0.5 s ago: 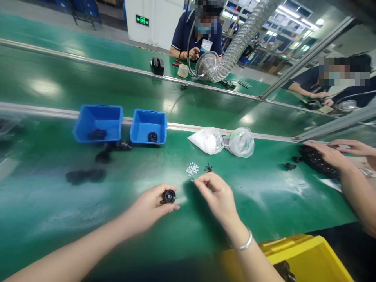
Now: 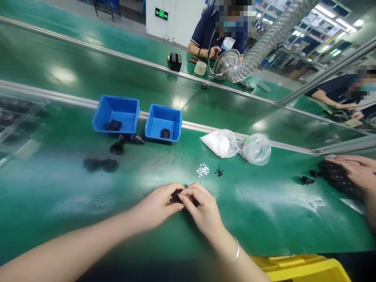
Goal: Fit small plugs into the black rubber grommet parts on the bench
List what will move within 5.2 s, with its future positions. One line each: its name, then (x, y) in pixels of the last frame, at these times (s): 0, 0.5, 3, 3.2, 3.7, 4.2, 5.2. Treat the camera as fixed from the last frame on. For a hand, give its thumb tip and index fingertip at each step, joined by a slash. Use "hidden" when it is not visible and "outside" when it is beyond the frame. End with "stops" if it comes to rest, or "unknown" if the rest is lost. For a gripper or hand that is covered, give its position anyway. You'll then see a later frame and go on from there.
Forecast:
black rubber grommet: (110, 165) (110, 165) hidden (143, 173) (172, 196) (172, 197) (176, 199)
left hand: (183, 205)/(187, 198) (181, 204)/(185, 192) (134, 162)/(131, 157) (159, 180)/(152, 172) (182, 185)/(187, 194) (184, 207)/(184, 195) (177, 207)/(188, 196)
right hand: (183, 195)/(181, 196) (185, 206)/(176, 195) (209, 184)/(208, 190) (207, 183)/(206, 187) (205, 184)/(203, 187) (194, 197)/(192, 201) (182, 208)/(174, 204)

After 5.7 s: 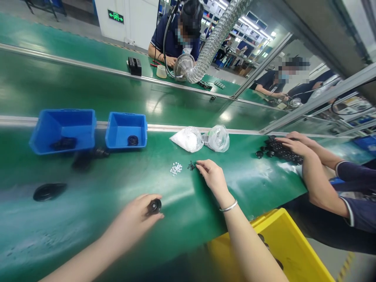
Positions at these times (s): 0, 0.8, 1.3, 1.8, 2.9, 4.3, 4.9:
black rubber grommet: (154, 207) (153, 205) (154, 205) (156, 203) (155, 202) (231, 173) (270, 169)
left hand: (160, 213)/(165, 201) (158, 212)/(160, 203) (157, 212)/(160, 202) (152, 212)/(160, 197) (156, 200)/(164, 197) (100, 178)/(98, 157) (97, 170)/(95, 153)
right hand: (199, 165)/(197, 165) (156, 204)/(153, 206) (156, 203)/(152, 205) (158, 218)/(147, 208) (165, 211)/(158, 192) (228, 173)/(238, 167) (139, 185)/(134, 171)

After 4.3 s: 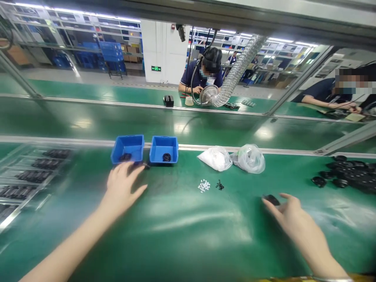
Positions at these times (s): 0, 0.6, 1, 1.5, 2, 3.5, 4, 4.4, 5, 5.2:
black rubber grommet: (271, 201) (333, 201) stops
black rubber grommet: hidden hidden hidden (151, 192) (151, 208) stops
black rubber grommet: (144, 166) (144, 166) (151, 176) (162, 191) (173, 199) (184, 211) (185, 209) (185, 207) stops
black rubber grommet: hidden hidden hidden (156, 181) (165, 192) stops
black rubber grommet: hidden hidden (135, 175) (147, 189) (161, 204) stops
left hand: (145, 184)/(145, 168) (143, 178)/(143, 165) (139, 177)/(142, 163) (151, 198)/(160, 185) (150, 165)/(150, 154) (191, 216)/(195, 207) (195, 209)/(198, 207) (186, 198)/(194, 198) (184, 199)/(193, 195) (185, 200)/(193, 195)
right hand: (264, 198)/(278, 192) (172, 194)/(169, 181) (143, 175)/(140, 160) (164, 198)/(157, 186) (190, 207)/(183, 198) (204, 193)/(203, 196) (208, 195)/(207, 198) (204, 200)/(202, 201) (191, 214)/(187, 208) (191, 214)/(187, 208)

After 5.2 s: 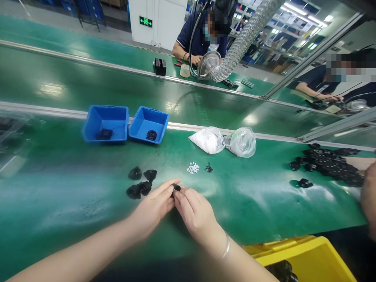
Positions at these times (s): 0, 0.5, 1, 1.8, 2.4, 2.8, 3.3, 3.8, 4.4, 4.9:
black rubber grommet: (175, 190) (176, 190) (176, 196) (174, 193) (173, 189) (173, 190) (178, 202) (260, 179) (269, 174) (269, 174)
black rubber grommet: (150, 175) (150, 175) (150, 175) (150, 175) (150, 175) (150, 175) (150, 175) (155, 176) (163, 178) (169, 182)
left hand: (173, 186)/(182, 180) (179, 185)/(184, 183) (178, 185)/(186, 188) (182, 201)/(184, 186) (179, 200)/(180, 182) (178, 196)/(181, 183) (180, 200)/(186, 187) (154, 177)/(153, 178) (165, 167)/(170, 176) (168, 172)/(172, 177)
right hand: (178, 200)/(174, 193) (204, 180)/(199, 181) (207, 171)/(205, 173) (182, 195)/(176, 194) (181, 202)/(172, 187) (184, 201)/(178, 183) (181, 207)/(176, 191) (254, 176)/(263, 171) (199, 168)/(199, 173) (199, 170)/(199, 173)

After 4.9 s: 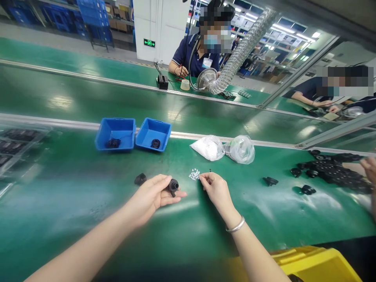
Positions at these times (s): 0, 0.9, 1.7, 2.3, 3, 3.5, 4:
black rubber grommet: (173, 186) (176, 194) (178, 194) (180, 197) (176, 196) (174, 192) (175, 192)
left hand: (172, 177)/(176, 182) (176, 201)/(183, 188) (182, 200)/(185, 189) (183, 203)/(186, 192) (180, 204)/(184, 193) (176, 201)/(182, 188) (181, 197)/(187, 189)
right hand: (200, 176)/(201, 179) (183, 201)/(177, 198) (208, 181)/(205, 184) (213, 179)/(211, 180) (183, 198)/(179, 197) (185, 207)/(176, 193) (189, 205)/(185, 184)

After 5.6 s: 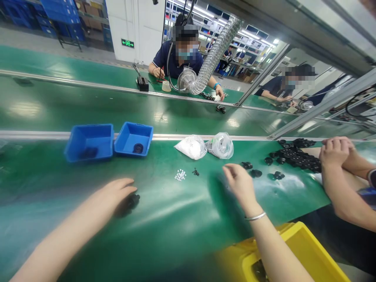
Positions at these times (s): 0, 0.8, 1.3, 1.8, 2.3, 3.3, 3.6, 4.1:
black rubber grommet: hidden (130, 186) (140, 192) (159, 204) (158, 202) (160, 207) (161, 208) (158, 205)
left hand: (121, 194)/(136, 188) (131, 179)/(140, 177) (142, 183)/(146, 187) (166, 212)/(166, 199) (157, 210)/(164, 194) (168, 213)/(170, 199) (168, 213)/(171, 201) (161, 212)/(166, 198)
right hand: (223, 170)/(225, 168) (184, 176)/(185, 180) (176, 180)/(177, 183) (168, 198)/(166, 202) (163, 207)/(157, 205) (195, 176)/(194, 176) (194, 174)/(193, 178) (162, 204)/(159, 207)

